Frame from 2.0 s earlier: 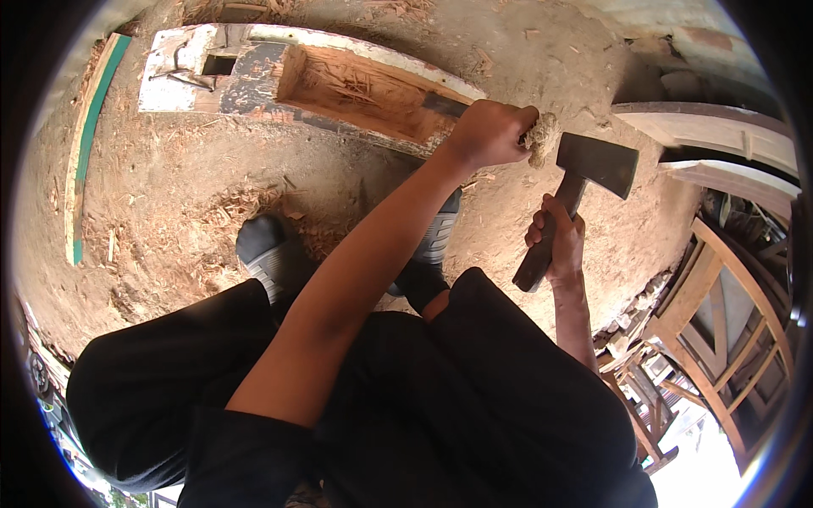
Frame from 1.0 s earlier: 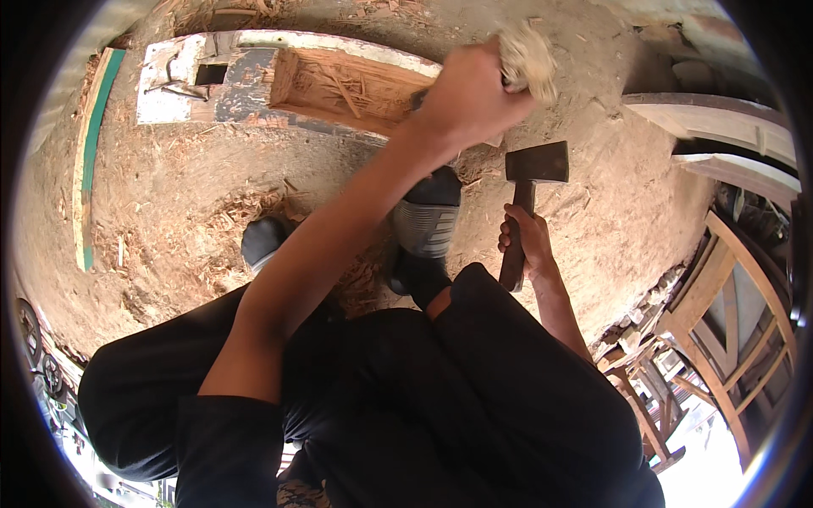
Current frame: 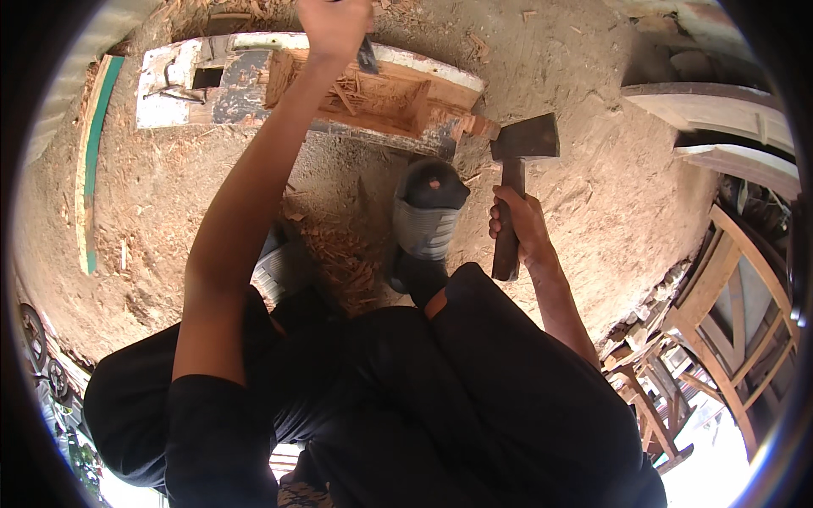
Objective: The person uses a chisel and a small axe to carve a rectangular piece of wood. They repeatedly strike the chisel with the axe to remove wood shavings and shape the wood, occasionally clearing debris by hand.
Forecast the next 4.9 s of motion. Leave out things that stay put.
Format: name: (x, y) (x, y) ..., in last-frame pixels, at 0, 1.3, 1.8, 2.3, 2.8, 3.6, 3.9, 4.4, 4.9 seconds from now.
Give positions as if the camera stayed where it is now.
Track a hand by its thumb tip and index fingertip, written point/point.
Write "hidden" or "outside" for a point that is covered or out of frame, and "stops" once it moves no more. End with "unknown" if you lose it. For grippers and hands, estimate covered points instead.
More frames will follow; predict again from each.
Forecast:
steel chisel with frayed wooden handle: (353, 28) (290, 55) (263, 72) (361, 44) (370, 69) (352, 73) stops
small axe with dark wooden handle: (513, 184) (538, 152) (504, 122) (495, 122) (497, 127) (531, 90) (570, 19) outside outside
hollowed wooden block with peeling white paint: (318, 89) (302, 114) (301, 153) stops
left hand: outside (306, 82)/(280, 61) (307, 82)/(270, 96) (401, 7)/(387, 12) (393, 30)/(388, 46) (311, 36)/(358, 22) (371, 34)/(358, 22) (356, 44)/(355, 14) (387, 40)/(375, 26)
right hand: (497, 189)/(498, 200) (521, 157)/(526, 172) (487, 136)/(493, 149) (481, 138)/(487, 151) (479, 139)/(484, 150) (506, 99)/(515, 116) outside unknown

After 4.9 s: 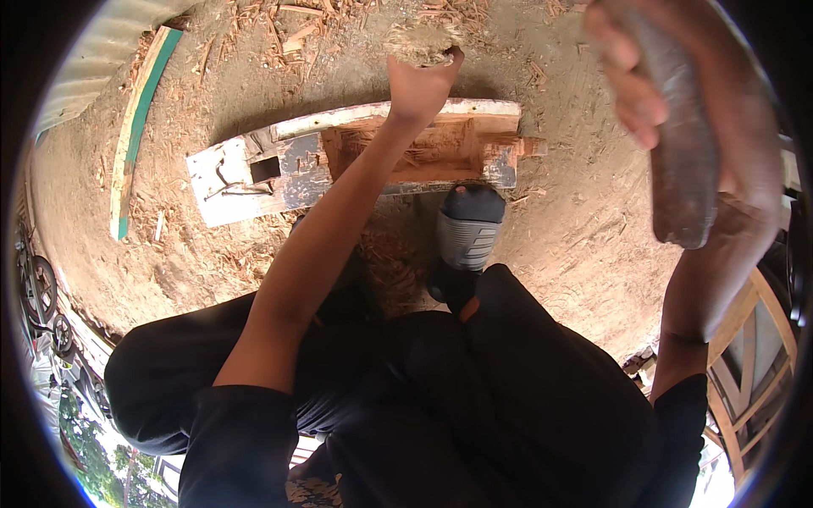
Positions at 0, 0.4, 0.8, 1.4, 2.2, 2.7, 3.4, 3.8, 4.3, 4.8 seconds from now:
steel chisel with frayed wooden handle: (422, 84) (422, 87) (508, 143) (525, 138) (511, 138) stops
small axe with dark wooden handle: (671, 89) (516, 79) (637, 130) (634, 190) (628, 187) (628, 196) (611, 195) (614, 200) (616, 196) (590, 199)
left hand: (457, 60)/(444, 42) (457, 69)/(446, 49) (544, 168)/(554, 138) (569, 157)/(561, 132) (550, 152)/(546, 136) (551, 149)/(546, 135) (549, 149)/(548, 133) (547, 151)/(549, 134) (550, 151)/(545, 132) (546, 146)/(545, 119)
right hand: (520, 20)/(539, 49) (504, 112)/(521, 123) (619, 127)/(619, 139) (626, 189)/(620, 195) (619, 188)/(613, 194) (624, 184)/(609, 204) (610, 180)/(598, 200) (613, 190)/(602, 207) (617, 184)/(604, 202) (585, 196)/(571, 203)

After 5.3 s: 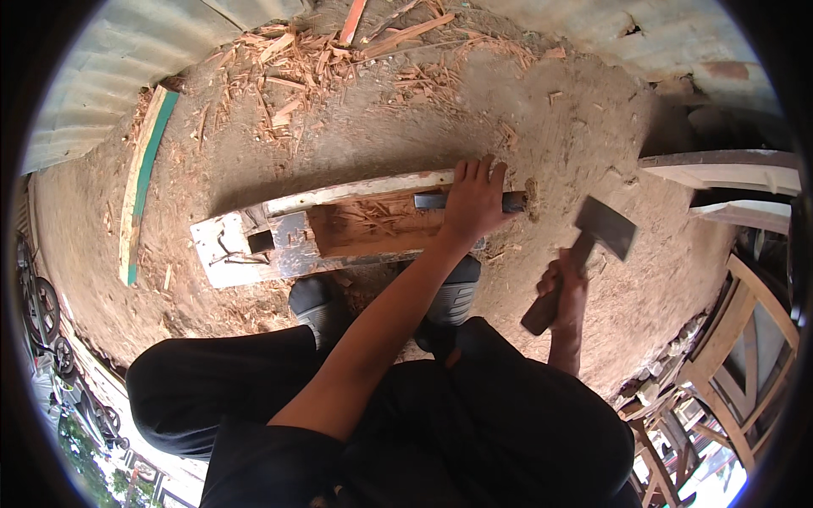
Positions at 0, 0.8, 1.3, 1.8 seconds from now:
small axe with dark wooden handle: (581, 251) (591, 250) (609, 249) (561, 245)
left hand: (511, 207)/(500, 163) (517, 208)/(508, 178) stops
right hand: (567, 254)/(563, 256) (578, 257)/(575, 250) (599, 255)/(595, 247) (547, 257)/(547, 248)

